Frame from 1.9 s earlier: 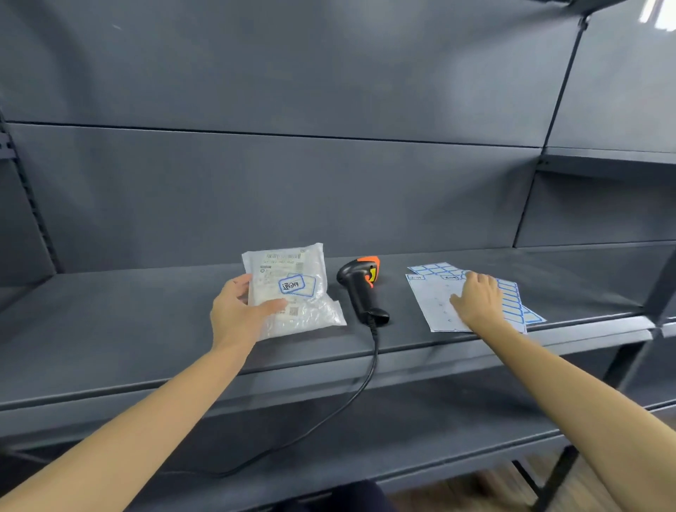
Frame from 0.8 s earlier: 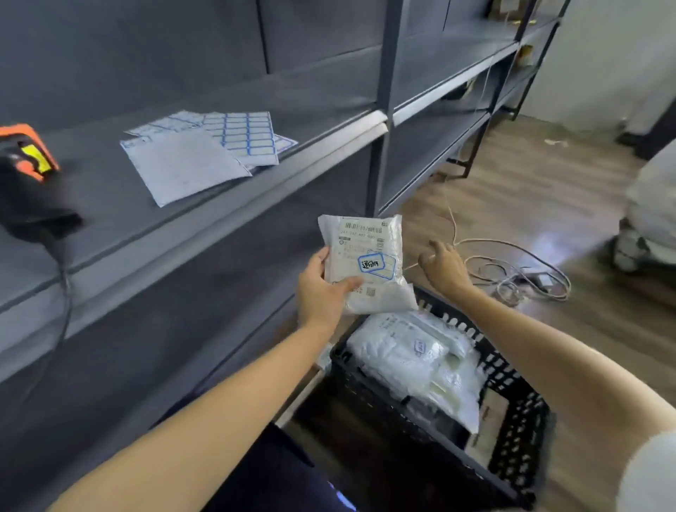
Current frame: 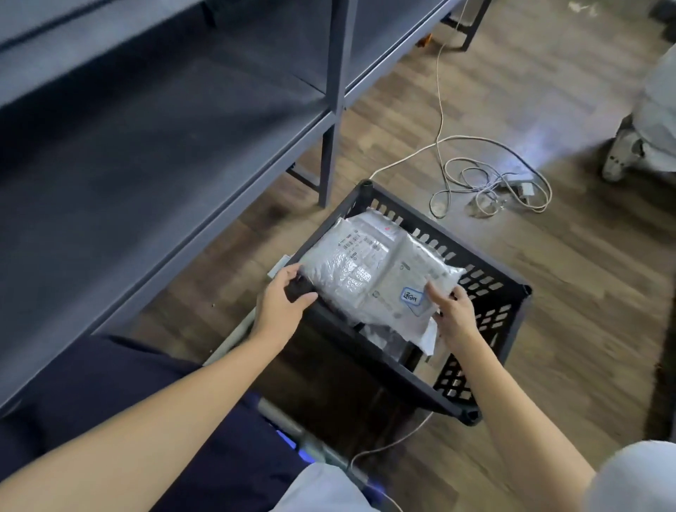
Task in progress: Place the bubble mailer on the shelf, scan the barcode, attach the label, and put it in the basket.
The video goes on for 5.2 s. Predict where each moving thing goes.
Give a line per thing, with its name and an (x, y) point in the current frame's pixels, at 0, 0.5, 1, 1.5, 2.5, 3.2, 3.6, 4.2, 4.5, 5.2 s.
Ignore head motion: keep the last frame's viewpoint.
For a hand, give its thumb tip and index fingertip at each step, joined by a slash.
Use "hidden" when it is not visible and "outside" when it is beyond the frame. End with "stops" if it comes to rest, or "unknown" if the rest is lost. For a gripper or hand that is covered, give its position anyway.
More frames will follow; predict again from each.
small white bubble mailer: (410, 287) (423, 323) (426, 335) (414, 344) (418, 390) hidden hidden hidden hidden hidden
left hand: (315, 295)/(302, 268) (302, 292)/(290, 268) (298, 292)/(289, 268) (306, 303)/(297, 271) (316, 255)/(309, 206) unknown
right hand: (425, 287)/(431, 282) (440, 320)/(445, 314) (437, 341)/(447, 336) (428, 350)/(437, 349) (381, 229)/(399, 216) unknown

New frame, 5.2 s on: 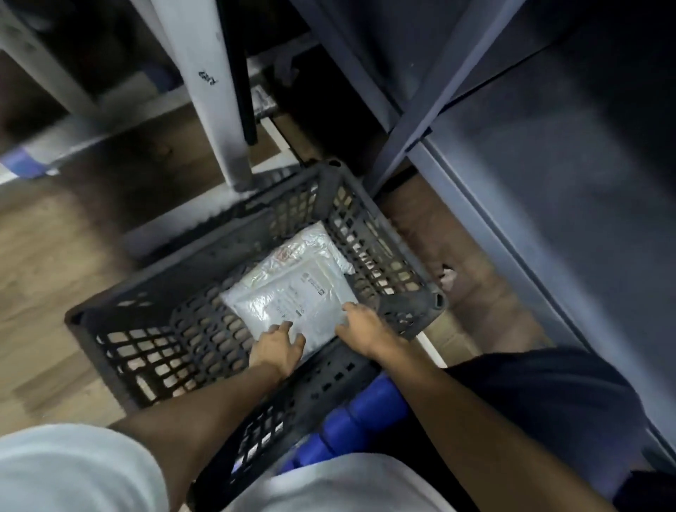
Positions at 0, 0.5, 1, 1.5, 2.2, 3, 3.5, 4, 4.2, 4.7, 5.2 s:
large white bubble mailer: (296, 304) (296, 304) (299, 298) (293, 300) (304, 265) hidden hidden hidden hidden hidden hidden
left hand: (299, 331)/(288, 319) (274, 330)/(250, 335) (286, 318)/(264, 323) (260, 318)/(249, 311) (233, 272)/(228, 254) unknown
right hand: (338, 324)/(345, 314) (329, 320)/(335, 303) (333, 317)/(338, 299) (341, 314)/(345, 290) (400, 263)/(398, 221) unknown

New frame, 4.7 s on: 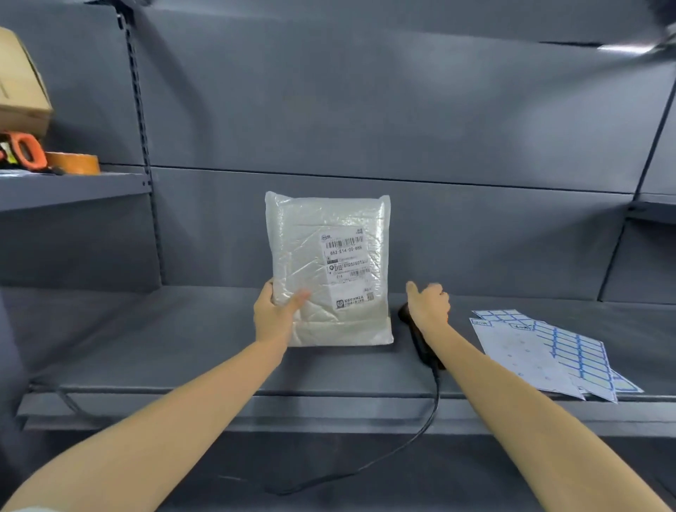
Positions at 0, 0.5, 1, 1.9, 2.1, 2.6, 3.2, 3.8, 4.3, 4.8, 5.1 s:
large white bubble mailer: (330, 269) (334, 281) (330, 281) (335, 331) (340, 333) (345, 336) (345, 333) (292, 302) stops
black and orange barcode scanner: (418, 336) (420, 311) (359, 296) (429, 302) (428, 310) (424, 314) stops
white label backing sheet: (520, 357) (520, 357) (520, 357) (520, 357) (520, 357) (520, 357) (521, 342) (366, 346) (343, 354) (325, 367) (298, 370)
small blue-bordered label sticker: hidden hidden hidden hidden (519, 323) (518, 312) (517, 299) (371, 276) (360, 290) (361, 294) (376, 299)
left hand: (308, 289)/(293, 279) (315, 301)/(299, 291) (312, 305)/(302, 296) (315, 321)/(302, 322) (318, 324)/(301, 311) (317, 328)/(288, 309) (314, 325)/(287, 309) (342, 281)/(355, 278) (336, 300)/(342, 294) (321, 313)/(328, 311) (288, 318)/(293, 313)
right hand: (410, 282)/(419, 289) (414, 321)/(436, 318) (362, 308)/(365, 307) (416, 296)/(425, 306) (415, 316)/(427, 317) (492, 329)/(499, 326) (528, 341)/(539, 340) (377, 331)/(387, 315) (347, 301)/(349, 284) (368, 297)/(364, 300) (382, 296)/(380, 300)

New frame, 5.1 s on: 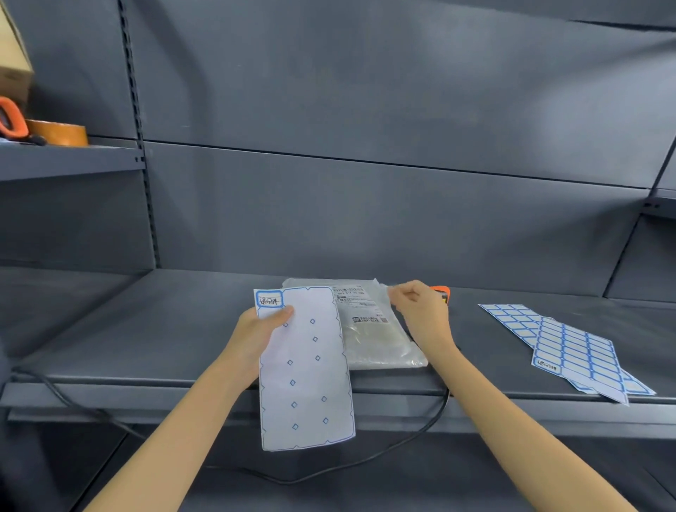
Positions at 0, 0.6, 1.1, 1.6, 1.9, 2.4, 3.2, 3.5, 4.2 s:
large white bubble mailer: (357, 325) (357, 325) (348, 327) (346, 326) (354, 306) (579, 349) outside outside outside
white label backing sheet: (304, 367) (307, 356) (476, 307) (543, 350) stops
small blue-bordered label sticker: (388, 292) (364, 320) (365, 322) (364, 326) (377, 304) (618, 367) outside outside hidden
left hand: (292, 309)/(297, 304) (292, 298)/(297, 292) (324, 306)/(281, 299) (322, 320)/(280, 305) (320, 290)/(305, 278) (523, 327)/(504, 301) outside outside outside
right hand: (391, 288)/(389, 293) (365, 302)/(357, 311) (493, 289)/(491, 298) (554, 340)/(585, 337) (549, 332)/(565, 322) outside outside outside outside

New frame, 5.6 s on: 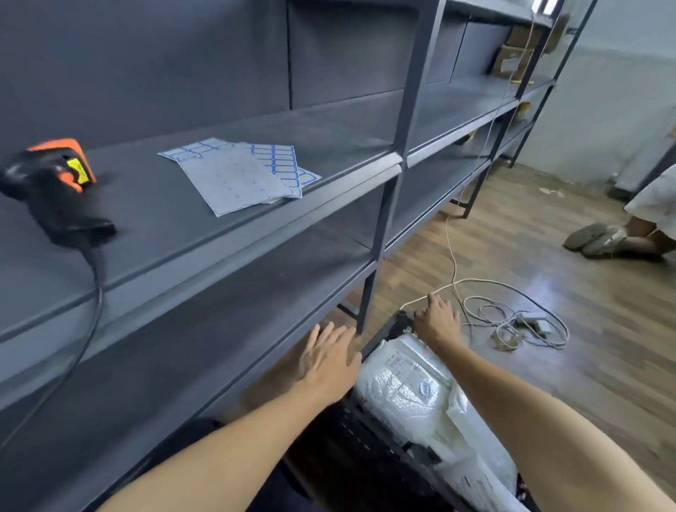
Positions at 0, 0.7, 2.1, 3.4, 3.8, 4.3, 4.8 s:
left hand: (359, 344)/(353, 317) outside outside outside outside outside unknown
right hand: (421, 312)/(431, 294) outside outside outside outside outside outside

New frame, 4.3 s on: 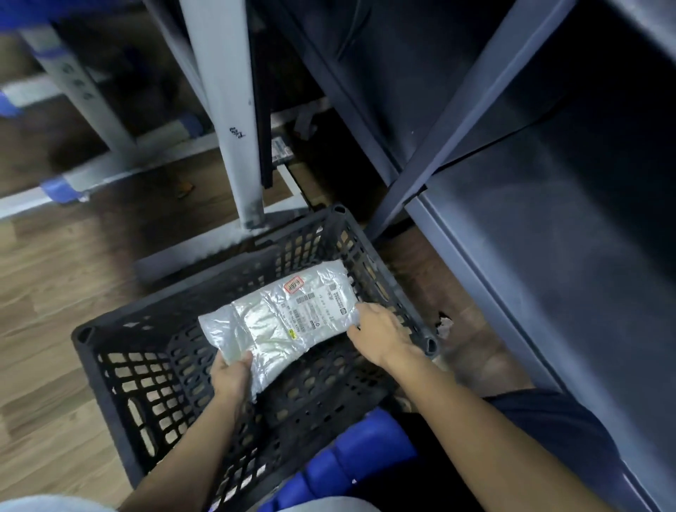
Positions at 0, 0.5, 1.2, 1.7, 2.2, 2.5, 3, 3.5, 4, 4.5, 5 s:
long bubble mailer with red sticker: (280, 322) (285, 290) hidden hidden hidden hidden hidden hidden hidden hidden hidden
left hand: (249, 355)/(240, 343) (235, 318)/(222, 302) unknown
right hand: (354, 320)/(357, 310) (405, 280)/(404, 269) unknown

